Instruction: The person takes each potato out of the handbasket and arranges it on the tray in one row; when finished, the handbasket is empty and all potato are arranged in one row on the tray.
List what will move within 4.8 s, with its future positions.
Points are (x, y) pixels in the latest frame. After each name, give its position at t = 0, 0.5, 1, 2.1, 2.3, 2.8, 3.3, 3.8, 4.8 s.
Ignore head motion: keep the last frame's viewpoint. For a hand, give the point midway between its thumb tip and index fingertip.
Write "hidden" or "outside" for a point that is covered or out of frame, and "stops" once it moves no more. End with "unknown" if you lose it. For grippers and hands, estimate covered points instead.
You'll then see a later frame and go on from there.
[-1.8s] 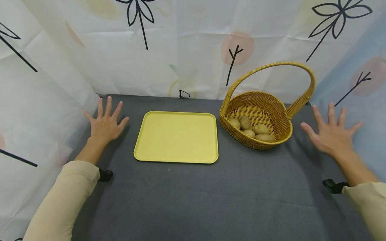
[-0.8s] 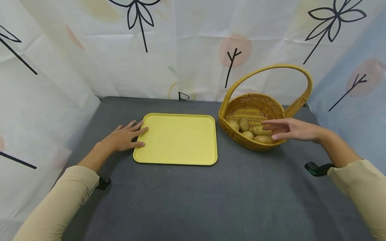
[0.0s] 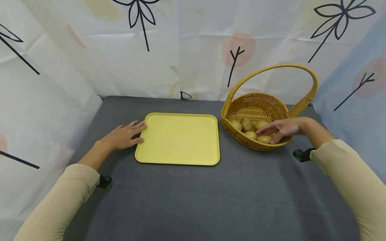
large oval brown potato: (265, 139) (265, 139) (264, 139) (243, 129) (223, 133) (176, 143) (150, 150) stops
right hand: (262, 137) (265, 136) (263, 137) (243, 127) (222, 133) (175, 144) (147, 150) (151, 148) (243, 119)

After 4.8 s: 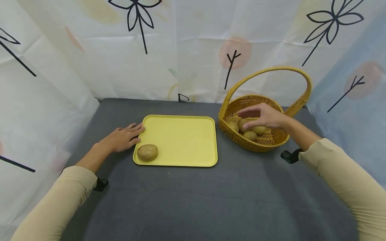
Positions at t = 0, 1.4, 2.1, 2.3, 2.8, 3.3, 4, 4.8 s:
small round potato: (259, 129) (258, 128) (255, 123) (245, 124) (205, 136) (176, 151) (165, 155) (165, 155)
right hand: (241, 120) (257, 127) (254, 121) (245, 124) (203, 137) (172, 151) (164, 153) (218, 134)

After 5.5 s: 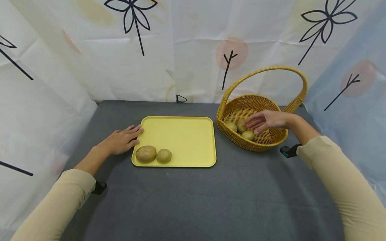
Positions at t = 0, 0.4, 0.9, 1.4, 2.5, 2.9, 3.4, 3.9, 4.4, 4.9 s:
small pale potato: (248, 135) (248, 135) (248, 135) (247, 137) (227, 135) (203, 146) (182, 157) (179, 155) stops
right hand: (250, 127) (250, 132) (247, 135) (246, 138) (225, 135) (201, 146) (179, 157) (179, 153) (205, 141) (239, 121)

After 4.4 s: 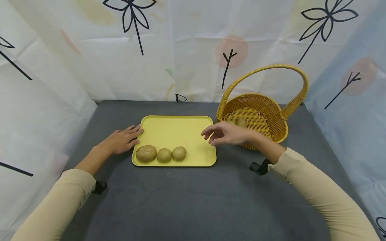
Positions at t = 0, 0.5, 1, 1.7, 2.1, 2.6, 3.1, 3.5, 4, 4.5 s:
tapered brown potato: (241, 123) (241, 123) (241, 123) (241, 123) (242, 125) (243, 126) (243, 123) (244, 117) (218, 135) (199, 153)
right hand: (205, 140) (240, 120) (247, 116) (243, 121) (241, 122) (242, 125) (243, 121) (244, 116) (217, 135) (198, 153)

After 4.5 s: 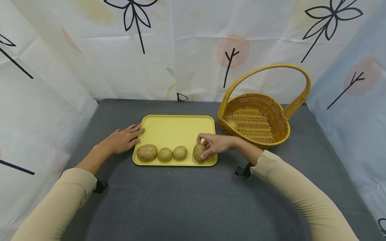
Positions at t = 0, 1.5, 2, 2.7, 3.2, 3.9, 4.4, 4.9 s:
round yellowish potato: (232, 125) (232, 125) (232, 125) (232, 124) (232, 124) (237, 120) (224, 135) (209, 155)
right hand: (199, 153) (234, 115) (234, 120) (230, 124) (230, 124) (237, 118) (223, 135) (208, 154)

